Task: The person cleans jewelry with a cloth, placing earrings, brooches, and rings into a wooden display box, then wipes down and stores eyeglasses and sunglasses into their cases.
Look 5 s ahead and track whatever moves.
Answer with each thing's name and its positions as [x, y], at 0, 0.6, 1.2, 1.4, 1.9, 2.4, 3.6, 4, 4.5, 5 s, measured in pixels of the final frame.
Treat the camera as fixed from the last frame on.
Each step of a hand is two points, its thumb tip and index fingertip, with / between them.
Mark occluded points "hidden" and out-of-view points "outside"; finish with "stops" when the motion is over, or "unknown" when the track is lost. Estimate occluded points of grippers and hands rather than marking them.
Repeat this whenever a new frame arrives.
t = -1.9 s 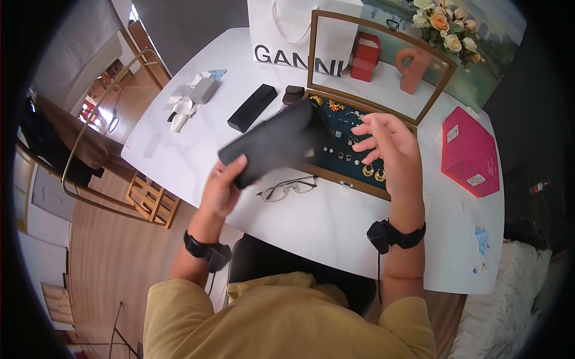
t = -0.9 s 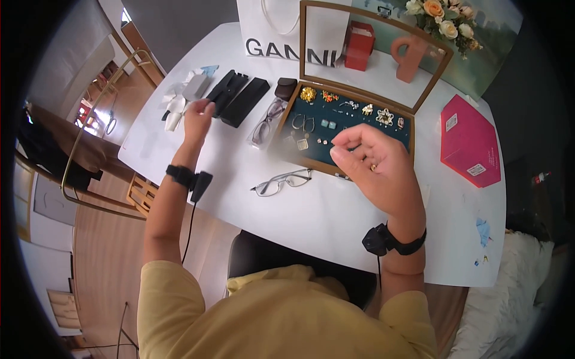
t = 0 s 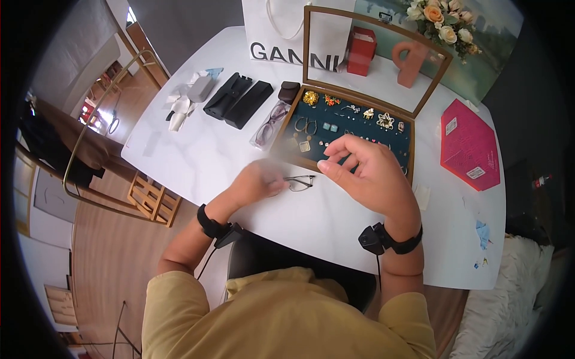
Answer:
black rectangular glasses case: [249, 104] [255, 100] [335, 118] [329, 122] [337, 119] [340, 203] [348, 226] [345, 218] [345, 219] [339, 225]
metal-framed eyeglasses: [292, 182] [292, 182] [292, 182] [292, 182] [292, 182] [292, 182] [303, 171] [281, 161] [356, 224] hidden
left hand: [280, 178]/[276, 175] [250, 122]/[231, 110] [300, 157]/[284, 122] [299, 167]/[281, 131] [306, 170]/[292, 130] [312, 231]/[313, 196] [300, 184]/[298, 174] [270, 176]/[269, 172] [330, 231]/[332, 229] [306, 198]/[313, 182]
right hand: [322, 166]/[332, 154] [325, 172]/[335, 157] [369, 108]/[373, 104] [371, 106]/[366, 108] [371, 104]/[377, 109] [368, 192]/[375, 190] [387, 214]/[373, 219] [385, 207]/[370, 213] [382, 208]/[371, 221] [411, 216]/[373, 232]

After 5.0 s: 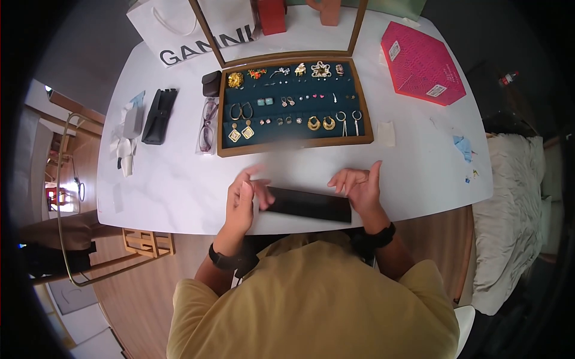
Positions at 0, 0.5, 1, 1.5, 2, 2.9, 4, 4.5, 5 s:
black rectangular glasses case: [306, 205] [306, 210] [173, 108] [179, 104] stops
purple glasses in clear sleeve: [208, 125] [208, 125] [208, 125] [208, 125] [203, 130] [190, 98] stops
left hand: [265, 190]/[266, 169] [285, 222]/[281, 197] [177, 120]/[158, 125] [195, 132]/[179, 124] [207, 149]/[196, 149] [157, 118]/[135, 127] [212, 104]/[204, 102] [203, 129]/[215, 137] [216, 128]/[218, 120]
right hand: [380, 162]/[346, 191] [373, 159]/[344, 186] [369, 158]/[343, 188] [365, 160]/[338, 188] [361, 161]/[337, 188] [359, 163]/[336, 189] [360, 162]/[337, 189] [354, 159]/[350, 172] [382, 132]/[384, 130]

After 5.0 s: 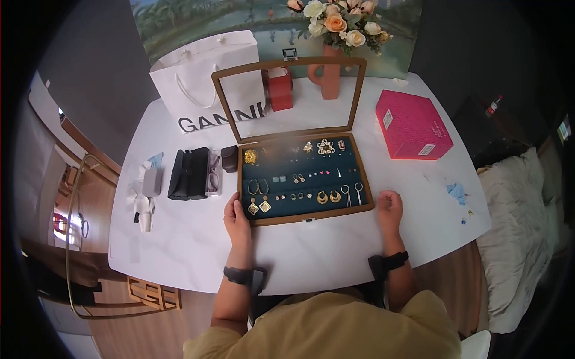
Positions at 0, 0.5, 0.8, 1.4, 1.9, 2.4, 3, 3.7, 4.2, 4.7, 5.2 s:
left hand: [237, 201]/[238, 193] [239, 201]/[237, 193] [240, 200]/[237, 192] [240, 201]/[238, 193] [255, 206]/[248, 203] [255, 202]/[249, 203] [258, 206]/[250, 205] [250, 214]/[244, 213] [252, 210]/[250, 209] [269, 203]/[263, 196] [264, 198]/[262, 196]

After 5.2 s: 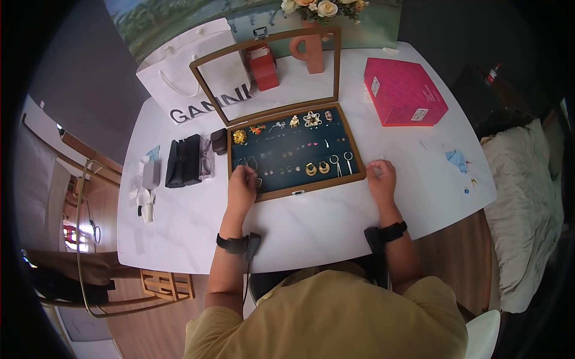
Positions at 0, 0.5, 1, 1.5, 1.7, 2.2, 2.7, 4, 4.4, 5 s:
gold diamond-shaped earring: [258, 182] [294, 231] stops
left hand: [252, 175]/[250, 173] [294, 224]/[293, 220] [267, 173]/[269, 166] [304, 217]/[307, 212] [301, 206]/[301, 199] [289, 170]/[290, 167] [293, 172]/[295, 169] [300, 173]/[300, 167] [322, 210]/[327, 205] [321, 168]/[323, 163]

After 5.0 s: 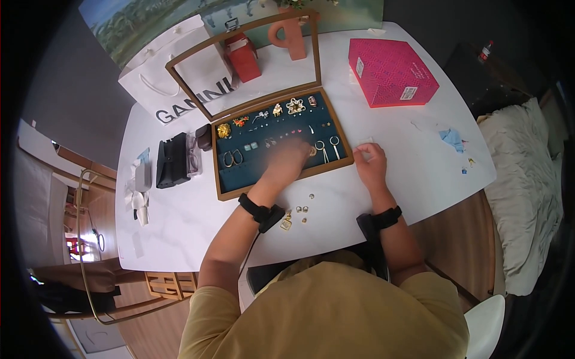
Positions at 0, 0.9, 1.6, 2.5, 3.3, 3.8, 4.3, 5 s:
gold crescent hoop earring: [312, 152] [308, 151] [329, 194] stops
gold crescent hoop earring: hidden hidden [300, 162] [302, 198] stops
ring earring with long bars: [335, 144] [335, 144] [335, 144] [334, 141] [332, 147] [336, 172] [339, 195] [339, 195]
ring earring with long bars: [322, 149] [322, 149] [322, 149] [322, 149] [326, 151] [333, 153] [339, 155] [316, 191]
left hand: [306, 155]/[308, 150] [297, 157]/[302, 153] [300, 160]/[294, 157] [300, 194]/[301, 191] [321, 148]/[320, 139] [332, 154]/[332, 145] [333, 158]/[334, 153] [318, 186]/[318, 186]
right hand: [356, 150]/[359, 150] [356, 151]/[359, 151] [356, 150]/[359, 150] [336, 145]/[341, 137] [337, 135]/[339, 139] [335, 182]/[337, 184] [355, 130]/[352, 138] [351, 131]/[350, 138]

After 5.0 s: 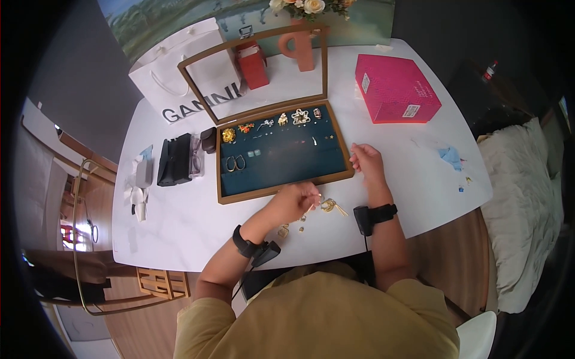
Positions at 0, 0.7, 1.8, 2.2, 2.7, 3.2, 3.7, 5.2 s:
pair of thin oval hoops: [235, 163] hidden [237, 162] [246, 182] [260, 222] stops
left hand: [317, 197]/[318, 197] [255, 155]/[260, 147] [237, 164]/[229, 167] [244, 186]/[243, 189] [269, 170]/[264, 165] [276, 147]/[276, 143] [272, 138]/[268, 137] [293, 145]/[288, 138]

